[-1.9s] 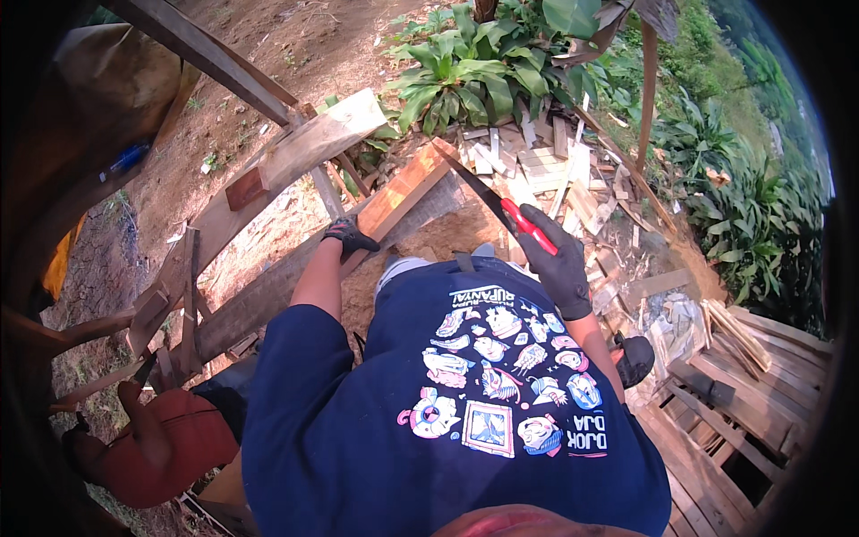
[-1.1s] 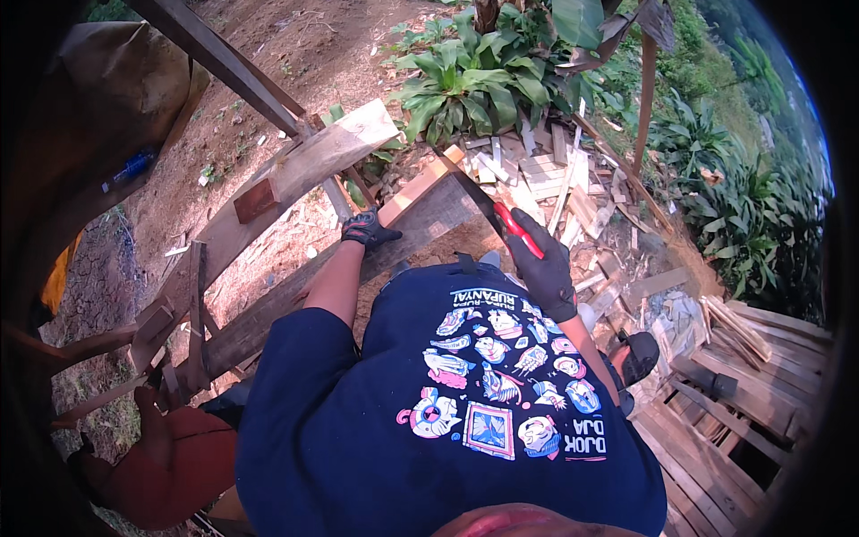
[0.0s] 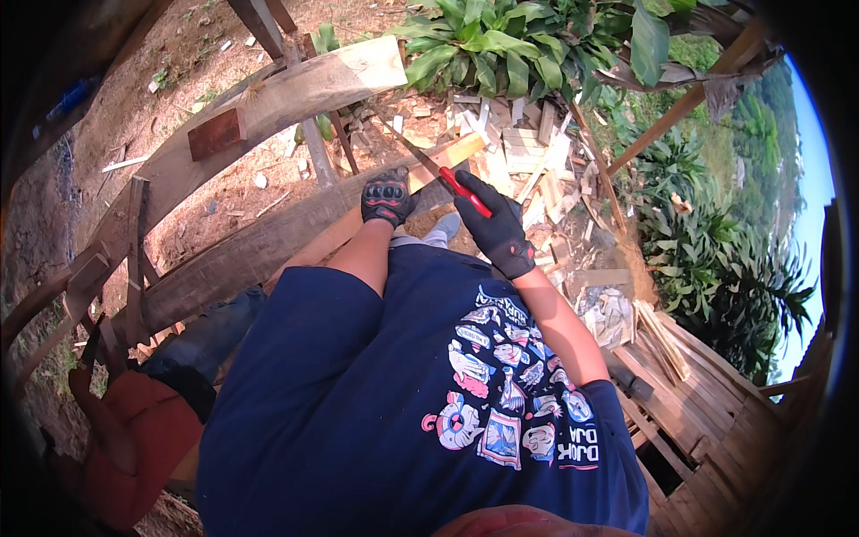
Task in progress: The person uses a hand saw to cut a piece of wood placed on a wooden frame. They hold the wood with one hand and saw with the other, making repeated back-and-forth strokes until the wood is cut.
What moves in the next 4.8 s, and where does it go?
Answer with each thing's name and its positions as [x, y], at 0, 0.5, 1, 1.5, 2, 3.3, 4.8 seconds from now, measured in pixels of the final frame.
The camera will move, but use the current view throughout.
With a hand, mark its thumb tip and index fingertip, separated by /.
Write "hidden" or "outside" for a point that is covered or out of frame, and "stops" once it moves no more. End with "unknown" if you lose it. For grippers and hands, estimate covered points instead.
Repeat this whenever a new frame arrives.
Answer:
hand saw with red handle: [432, 166] [468, 204] [479, 191] [439, 168] [435, 169] [547, 247] [455, 192]
light wooden plank with tapered end: [378, 201] [379, 201] [377, 205] [376, 204] [374, 202] [387, 189] [365, 185]
left hand: [421, 192]/[401, 178] [418, 192]/[397, 177] [419, 193]/[398, 179] [419, 193]/[399, 179] [421, 191]/[398, 181] [419, 188]/[395, 171] [413, 178]/[390, 161]
right hand: [459, 201]/[461, 176] [497, 241]/[494, 216] [506, 239]/[505, 207] [467, 201]/[466, 179] [458, 199]/[459, 177] [576, 321]/[577, 294] [485, 235]/[486, 207]

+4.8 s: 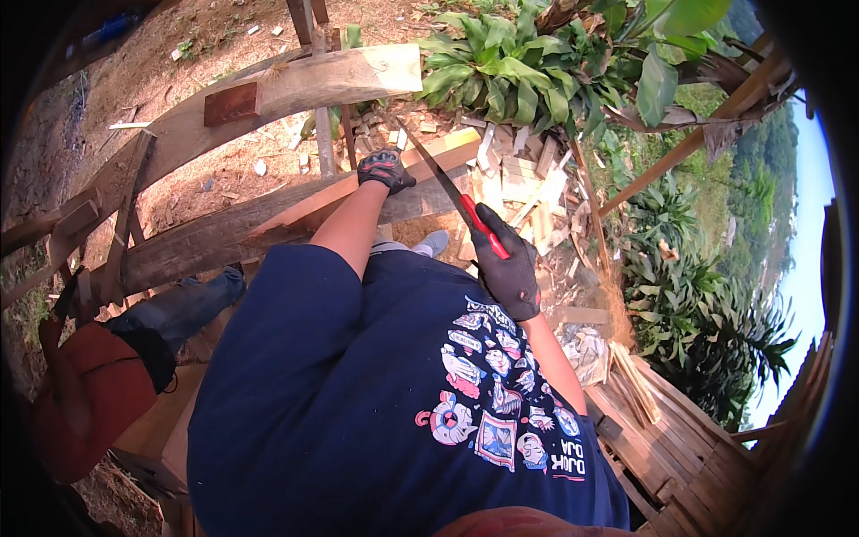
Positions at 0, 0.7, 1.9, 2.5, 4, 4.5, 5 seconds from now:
hand saw with red handle: [454, 192] [459, 193] [431, 138] [449, 126] [427, 156] [446, 187] [467, 167]
light wooden plank with tapered end: [365, 181] [366, 184] [362, 185] [370, 194] stops
right hand: [476, 238]/[481, 212] [487, 235]/[484, 210] [447, 170]/[453, 146] [463, 157]/[469, 133] [456, 189]/[451, 169] [475, 225]/[471, 206] [502, 212]/[494, 189]

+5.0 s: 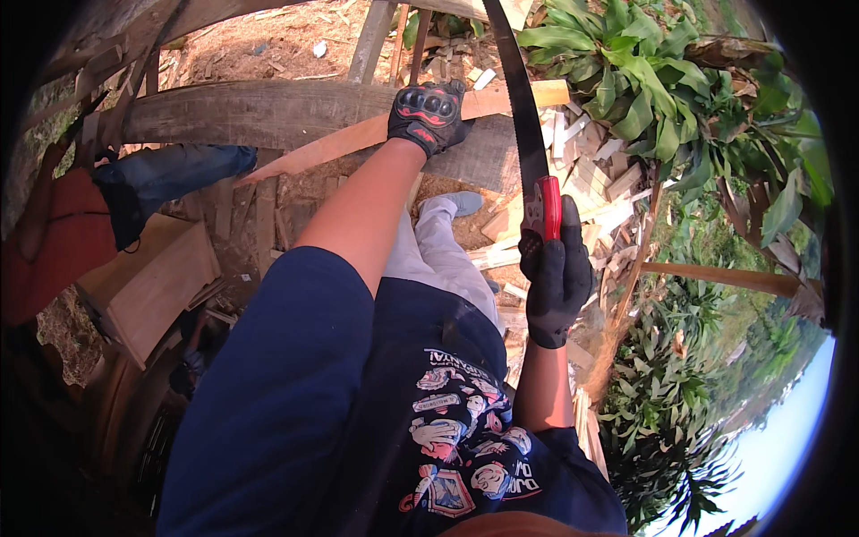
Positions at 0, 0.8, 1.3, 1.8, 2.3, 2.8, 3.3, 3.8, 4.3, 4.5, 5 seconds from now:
hand saw with red handle: [532, 148] [482, 88] [492, 206] [518, 121] [482, 66] [487, 133] [534, 201] [482, 77] [480, 108] [476, 145] [511, 225]
right hand: [545, 234]/[552, 195] [497, 135]/[504, 119] [497, 268]/[506, 243] [527, 193]/[527, 168] [501, 112]/[496, 107] [502, 209]/[504, 192] [526, 295]/[537, 269] [493, 130]/[499, 111] [491, 172]/[497, 151] [482, 213]/[489, 191] [509, 323]/[517, 299]

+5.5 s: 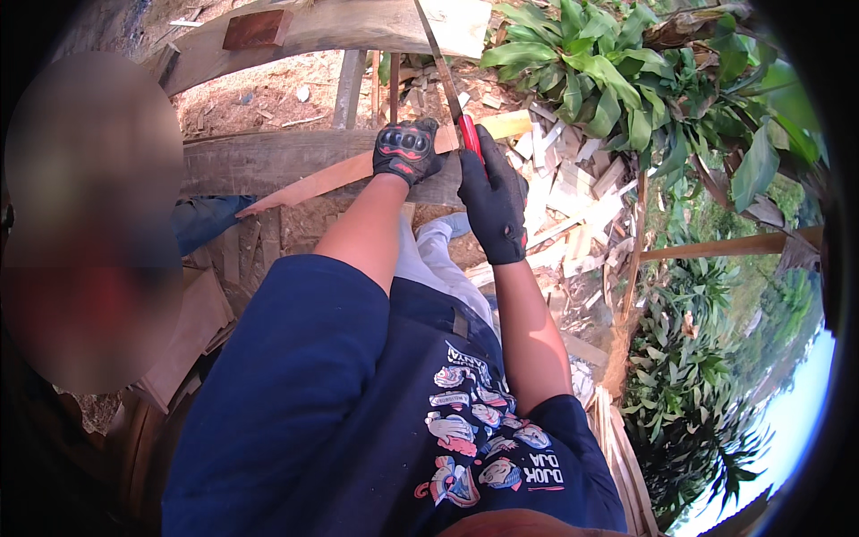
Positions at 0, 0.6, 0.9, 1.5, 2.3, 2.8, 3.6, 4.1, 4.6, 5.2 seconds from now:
hand saw with red handle: [452, 98] [449, 124] [482, 233] [536, 340] hidden hidden [489, 324] hidden hidden hidden
light wooden plank with tapered end: [381, 160] [381, 162] [383, 160] [418, 138] [406, 128] [415, 133] [409, 163] [411, 164] [421, 175] [421, 159]
left hand: [435, 153]/[426, 137] [436, 156]/[430, 138] [447, 148]/[431, 135] [456, 152]/[439, 126] [419, 149]/[415, 111] [423, 158]/[415, 120] [418, 188]/[414, 139] [423, 188]/[412, 136] [431, 198]/[433, 150] [432, 174]/[436, 150]
right hand: [468, 158]/[477, 139] [469, 177]/[475, 163] [500, 304]/[505, 280] [525, 373]/[528, 363] [435, 326]/[440, 326] [435, 337]/[437, 338] [472, 344]/[472, 345] [479, 349]/[479, 350] [480, 349]/[480, 351] [476, 338]/[477, 341]

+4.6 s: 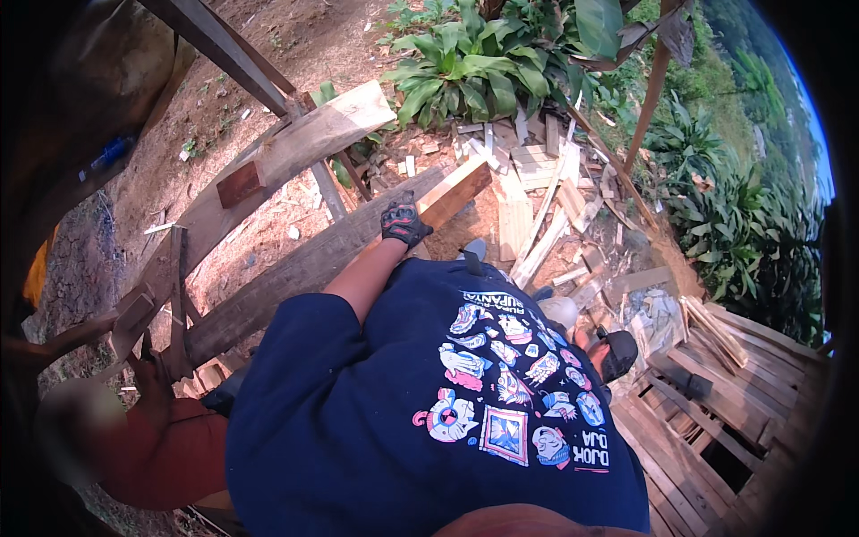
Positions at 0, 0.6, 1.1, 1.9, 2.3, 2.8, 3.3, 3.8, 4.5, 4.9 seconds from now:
hand saw with red handle: hidden hidden [549, 270] [428, 170] [431, 178] [435, 191] [458, 230] [459, 212] [429, 180] [441, 205]
light wooden plank with tapered end: [412, 220] [404, 209] [399, 208] [392, 221] stops
left hand: [429, 230]/[408, 199] [418, 213]/[410, 197] stops
right hand: [548, 323]/[550, 326] [540, 318]/[542, 320] [548, 298]/[548, 302] [454, 210]/[448, 210] [453, 216]/[449, 212] [457, 229]/[456, 222] [480, 264]/[479, 260] [481, 252]/[478, 254] [446, 205]/[448, 206] [464, 238]/[465, 230]

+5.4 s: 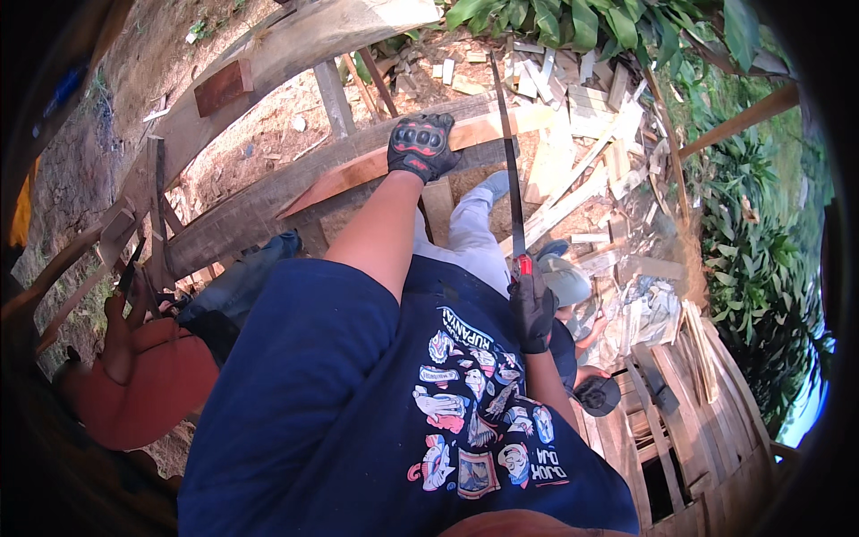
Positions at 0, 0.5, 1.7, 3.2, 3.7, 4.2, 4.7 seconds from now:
hand saw with red handle: [517, 212] [470, 100] [519, 248] [499, 220] [502, 137] [497, 166] [495, 166]
right hand: [519, 271]/[523, 252] [490, 135]/[491, 131] [537, 319]/[541, 301] [518, 281]/[521, 264] [517, 221]/[538, 178] [513, 229]/[530, 195] [514, 233]/[525, 195]

